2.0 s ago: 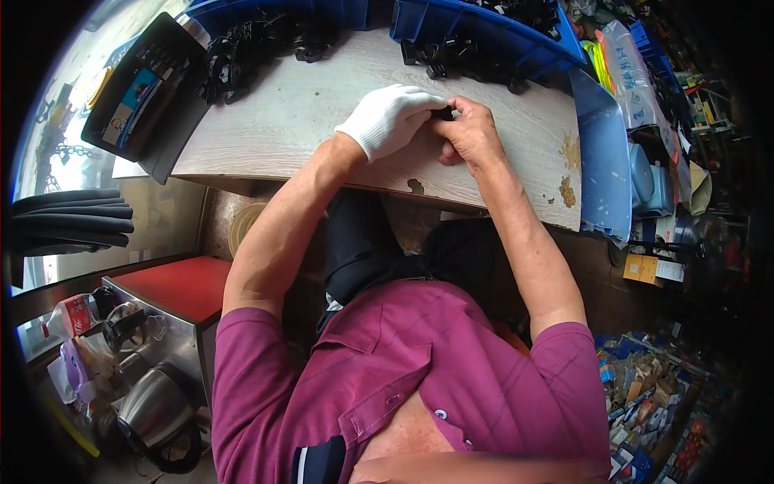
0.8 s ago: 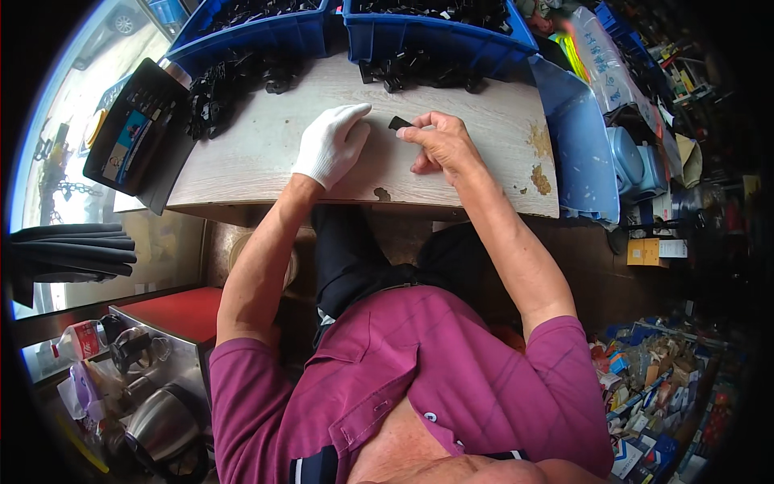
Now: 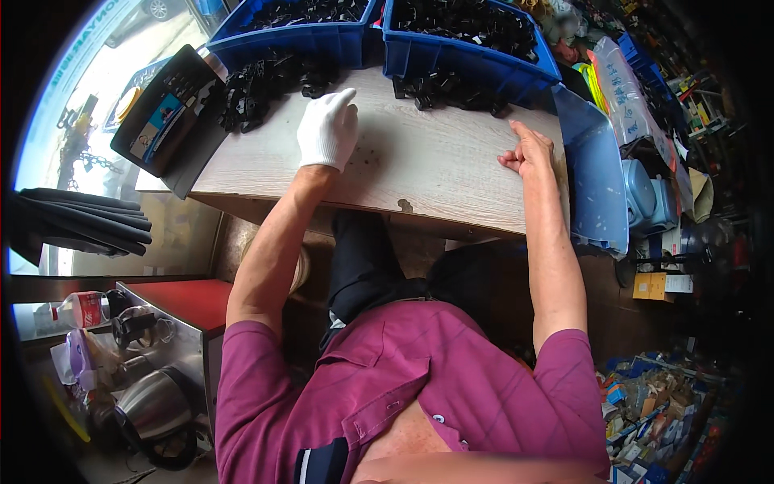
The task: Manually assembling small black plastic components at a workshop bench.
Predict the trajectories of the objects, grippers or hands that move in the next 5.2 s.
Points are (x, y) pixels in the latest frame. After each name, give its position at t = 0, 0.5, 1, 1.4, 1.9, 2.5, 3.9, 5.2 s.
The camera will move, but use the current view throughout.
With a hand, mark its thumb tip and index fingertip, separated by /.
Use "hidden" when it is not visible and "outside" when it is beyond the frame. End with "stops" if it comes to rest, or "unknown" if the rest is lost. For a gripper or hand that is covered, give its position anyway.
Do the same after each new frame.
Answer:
black plastic housing: (499, 110) (492, 107) (468, 126) (462, 133) (446, 140) (452, 147) hidden hidden
small black plastic insert: hidden hidden (330, 111) (340, 115) (400, 124) (446, 148) hidden hidden
left hand: (352, 108)/(354, 92) (314, 93)/(315, 86) (335, 108)/(330, 101) (338, 117)/(335, 113) (392, 130)/(398, 118) (431, 154)/(445, 140) (357, 117)/(363, 101) (363, 121)/(366, 111)
right hand: (510, 119)/(513, 129) (487, 101)/(491, 109) (468, 136)/(475, 139) (467, 139)/(477, 130) (449, 151)/(454, 143) (447, 158)/(442, 144) (500, 106)/(508, 103) (466, 128)/(473, 135)

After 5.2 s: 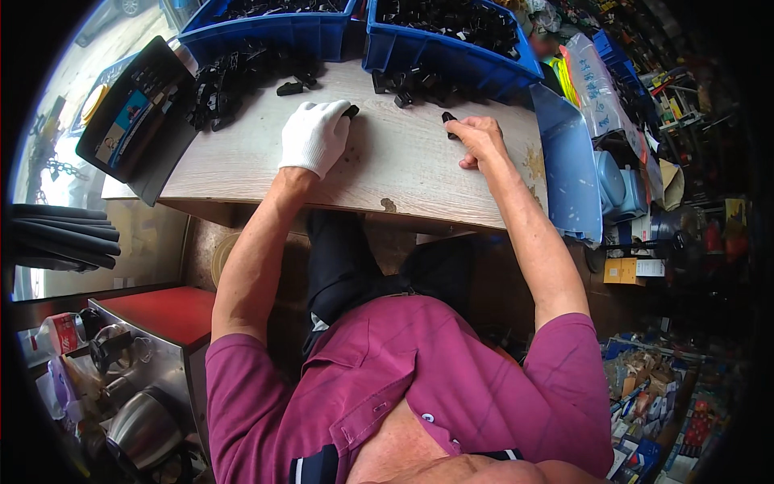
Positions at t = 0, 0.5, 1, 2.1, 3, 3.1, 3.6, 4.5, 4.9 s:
small black plastic insert: (351, 111) (410, 112) (408, 133) hidden hidden hidden hidden hidden hidden
black plastic housing: (450, 123) (419, 119) (416, 136) (400, 142) (392, 143) (391, 144) (451, 123) (538, 127) (538, 127)
small black plastic insert: (290, 88) (290, 88) (290, 88) (290, 88) (290, 88) (290, 88) (297, 94) (310, 104) (335, 108)
left hand: (343, 117)/(346, 106) (405, 117)/(404, 108) (396, 133)/(405, 121) (381, 150)/(396, 134) (374, 151)/(383, 135) (376, 154)/(386, 136) (292, 87)/(288, 81) (294, 105)/(310, 89) (325, 111)/(331, 103)
right hand: (446, 124)/(452, 131) (418, 127)/(417, 134) (398, 147)/(399, 133) (396, 152)/(392, 136) (388, 149)/(387, 133) (388, 150)/(389, 135) (454, 127)/(461, 132) (448, 103)/(453, 92) (445, 112)/(449, 110)

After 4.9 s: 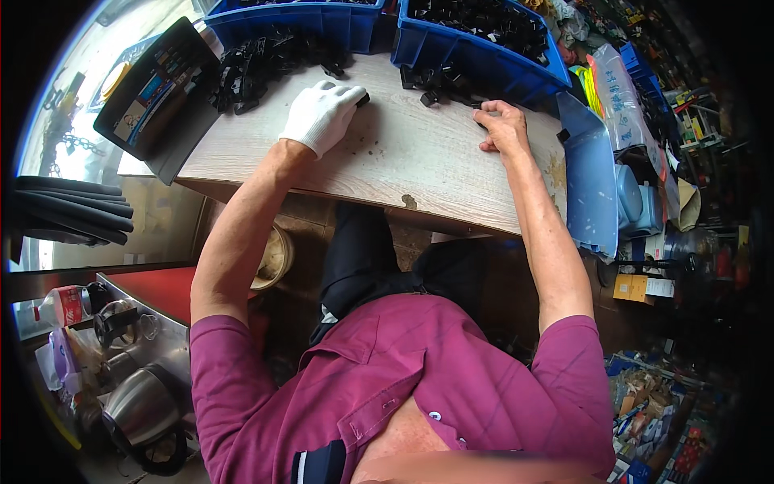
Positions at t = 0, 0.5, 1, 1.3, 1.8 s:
small black plastic insert: (363, 99) (414, 120) (459, 134) (464, 138) (455, 131)
black plastic housing: (481, 106) (467, 122) (466, 135) (470, 138) (463, 135)
left hand: (353, 102)/(359, 94) (405, 126)/(412, 109) (446, 133)/(461, 126) (447, 140)/(462, 132) (411, 109)/(417, 92)
right hand: (472, 113)/(477, 111) (463, 134)/(472, 125) (456, 145)/(454, 132) (456, 146)/(454, 135) (459, 143)/(462, 134)

